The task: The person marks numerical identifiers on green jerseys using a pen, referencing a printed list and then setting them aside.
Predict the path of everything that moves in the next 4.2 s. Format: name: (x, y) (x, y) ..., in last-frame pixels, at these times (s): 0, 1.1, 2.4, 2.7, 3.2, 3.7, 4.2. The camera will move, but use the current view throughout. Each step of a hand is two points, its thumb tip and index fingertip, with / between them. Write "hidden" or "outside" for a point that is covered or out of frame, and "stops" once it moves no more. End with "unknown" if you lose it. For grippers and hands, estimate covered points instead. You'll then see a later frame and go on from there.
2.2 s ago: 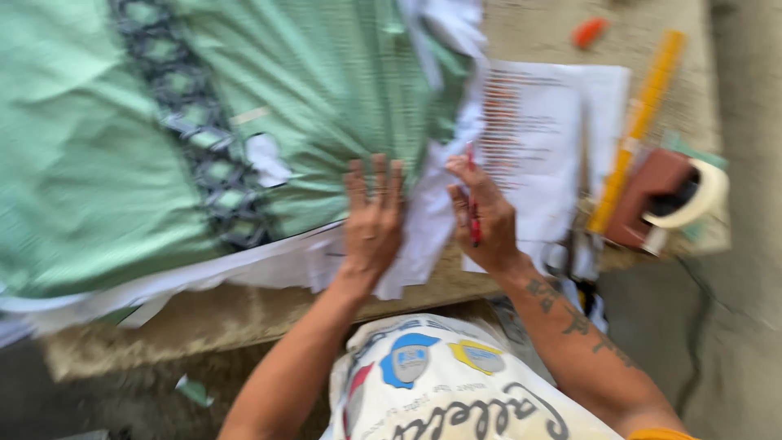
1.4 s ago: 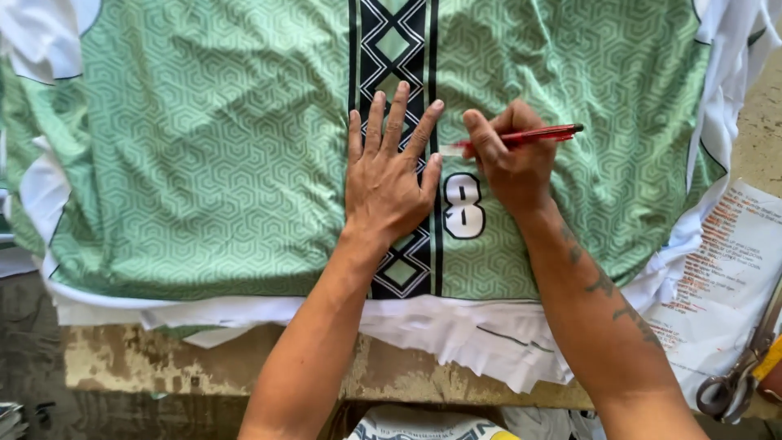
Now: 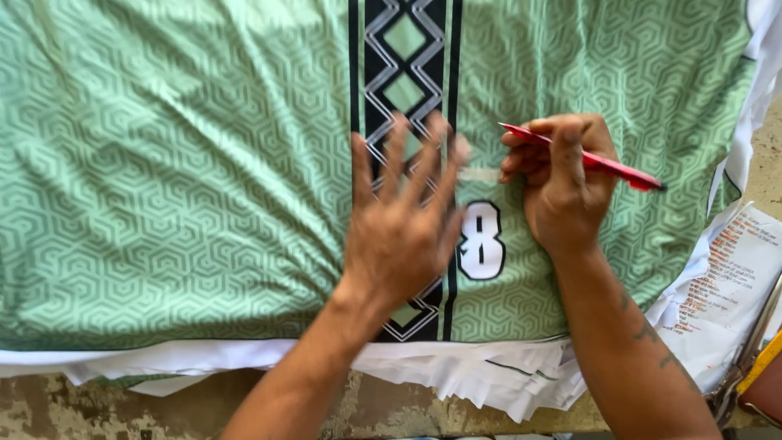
red pen: (582, 156) (539, 197) (542, 192) (548, 189) (560, 199) (545, 196) (551, 192)
left hand: (476, 213)/(473, 152) (476, 251)/(492, 196) (478, 252)/(495, 201) (478, 252)/(494, 202) (480, 252)/(500, 207) (476, 253)/(499, 201) (477, 253)/(500, 201)
right hand: (568, 125)/(546, 140) (491, 165)/(535, 203) (501, 162)/(546, 198) (500, 161)/(544, 198) (516, 164)/(555, 205) (499, 165)/(541, 203) (502, 163)/(548, 201)

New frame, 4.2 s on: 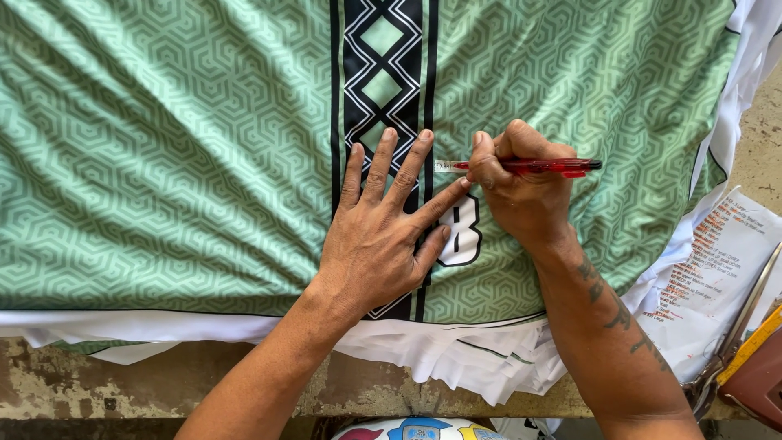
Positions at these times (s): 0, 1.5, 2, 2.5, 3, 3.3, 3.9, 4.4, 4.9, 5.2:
red pen: (525, 165) (557, 161) (551, 175) (507, 164) (517, 171) (516, 171) (512, 170) (546, 173) (550, 173) (538, 178)
left hand: (451, 228)/(473, 172) (458, 232)/(484, 182) (444, 236)/(462, 188) (436, 228)/(458, 180) (450, 226)/(471, 178) stops
right hand: (478, 135)/(522, 173) (518, 132)/(531, 157) (524, 154)/(524, 173) (480, 133)/(482, 149) (478, 134)/(509, 175) (477, 134)/(510, 176) (470, 135)/(508, 177) (508, 132)/(533, 175) (516, 135)/(545, 179) (508, 138)/(538, 182)

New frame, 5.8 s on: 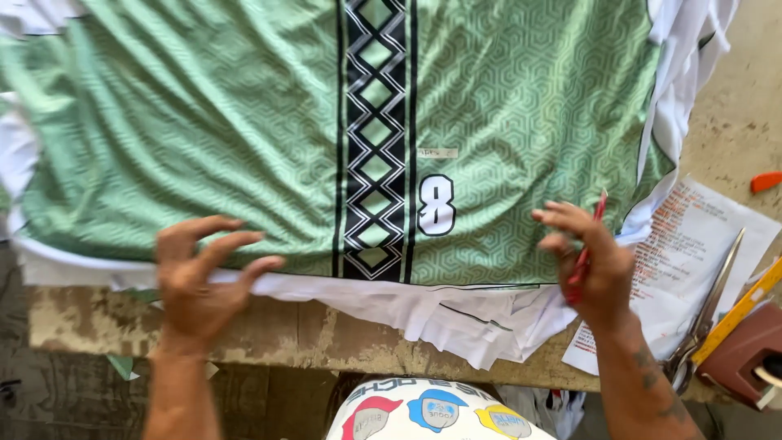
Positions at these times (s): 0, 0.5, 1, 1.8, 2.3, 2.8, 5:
red pen: (586, 247) (659, 183) (701, 216) (560, 244) (542, 255) (652, 221) hidden
green jersey number 8: (376, 98) (363, 64) (359, 103) (356, 123) (351, 93) (355, 89) outside
left hand: (280, 259)/(261, 235) (188, 269)/(187, 250) (75, 217)/(80, 230) (100, 220)/(98, 215) outside/(3, 123) (44, 182)/(32, 162) outside
right hand: (542, 247)/(549, 219) (632, 162)/(616, 162) (677, 152)/(677, 162) (512, 269)/(531, 235) (492, 272)/(507, 245) (615, 227)/(600, 219) outside

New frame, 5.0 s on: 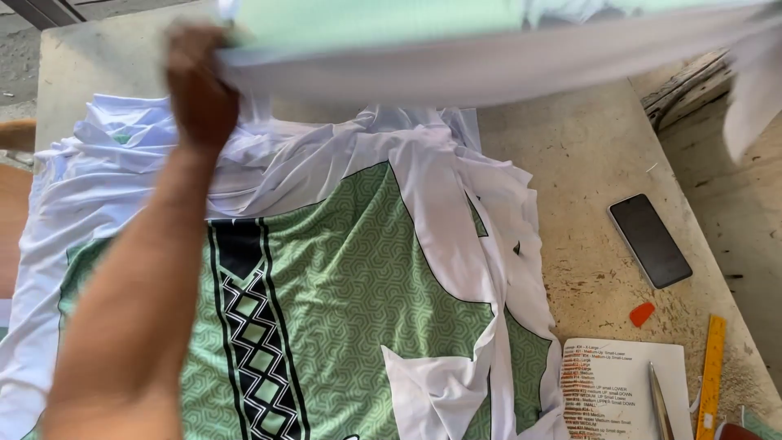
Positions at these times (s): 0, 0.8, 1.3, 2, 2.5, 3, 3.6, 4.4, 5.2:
red pen: hidden (602, 138) (597, 154) outside outside outside outside outside (336, 396)
green jersey number 8: (501, 31) (482, 85) (493, 104) hidden hidden hidden hidden hidden hidden
green jersey number 19: (257, 354) (257, 354) (257, 354) (261, 376) (274, 371) (260, 368) stops
small strip of masking tape: hidden hidden hidden hidden hidden outside outside outside (329, 439)
left hand: (249, 60)/(260, 59) (290, 260)/(275, 220) (219, 387)/(191, 350) outside outside outside/(339, 383) outside outside (284, 426)/(261, 394)
right hand: (725, 61)/(747, 34) (591, 151)/(575, 114) (575, 163)/(577, 134) outside outside outside outside outside (330, 435)/(329, 394)

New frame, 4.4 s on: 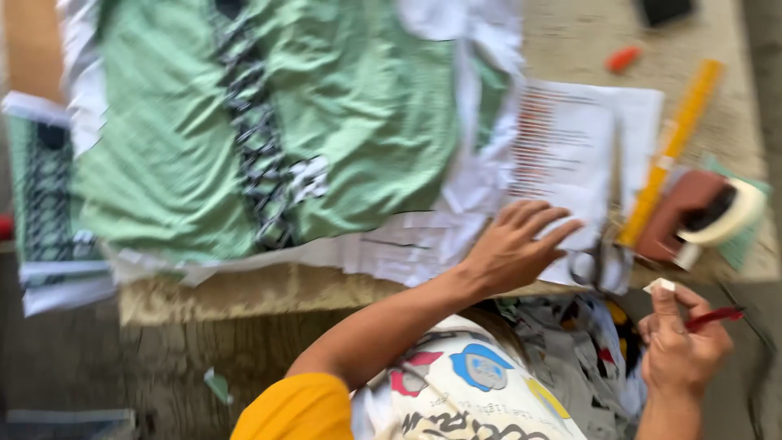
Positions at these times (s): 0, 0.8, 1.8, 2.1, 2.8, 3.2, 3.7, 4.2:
red pen: (703, 321) (312, 106) (327, 109) (331, 115) (680, 237) (616, 213) (638, 199) (659, 179)
small strip of masking tape: (661, 286) (297, 131) (307, 136) (311, 138) (321, 127) stops
left hand: (567, 253)/(579, 223) (272, 133)/(258, 115) (303, 141)/(282, 103) (295, 137)/(282, 108) (487, 202)/(511, 171) (470, 203)/(497, 176) (500, 201)/(491, 180) (506, 201)/(508, 173)
right hand: (663, 285)/(667, 290) (305, 136)/(308, 109) (320, 136)/(339, 85) (340, 112)/(339, 95) (706, 221)/(644, 214) (606, 195)/(609, 182) (621, 177)/(624, 175) (637, 161)/(642, 157)

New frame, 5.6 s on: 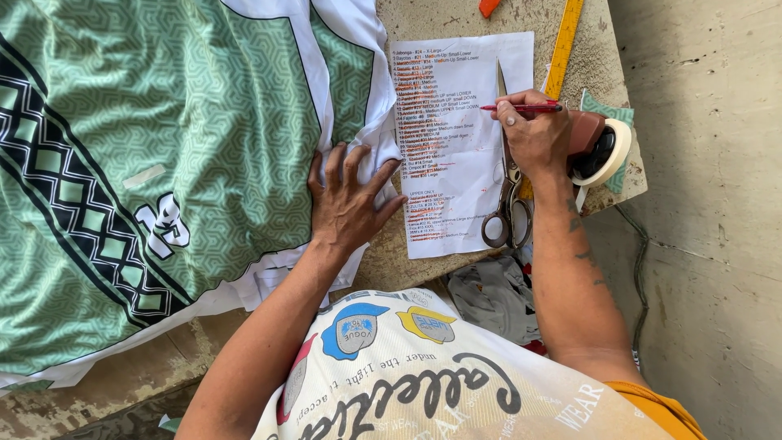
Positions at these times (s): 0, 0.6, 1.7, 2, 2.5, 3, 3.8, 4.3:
red pen: (522, 108) (523, 108) (519, 109) (534, 109) (528, 145) (500, 153) (441, 168) (443, 173)
left hand: (404, 192)/(395, 163) (403, 192)/(394, 163) (404, 194)/(393, 163) (403, 194)/(393, 164) (404, 195)/(393, 165) (404, 193)/(394, 164) (402, 197)/(392, 166) (417, 217)/(405, 167)
right hand: (502, 104)/(496, 99) (501, 102)/(496, 97) (498, 107)/(493, 100) (516, 96)/(512, 96) (496, 146)/(519, 122) (473, 150)/(480, 135) (422, 172)/(421, 162) (422, 173)/(422, 165)

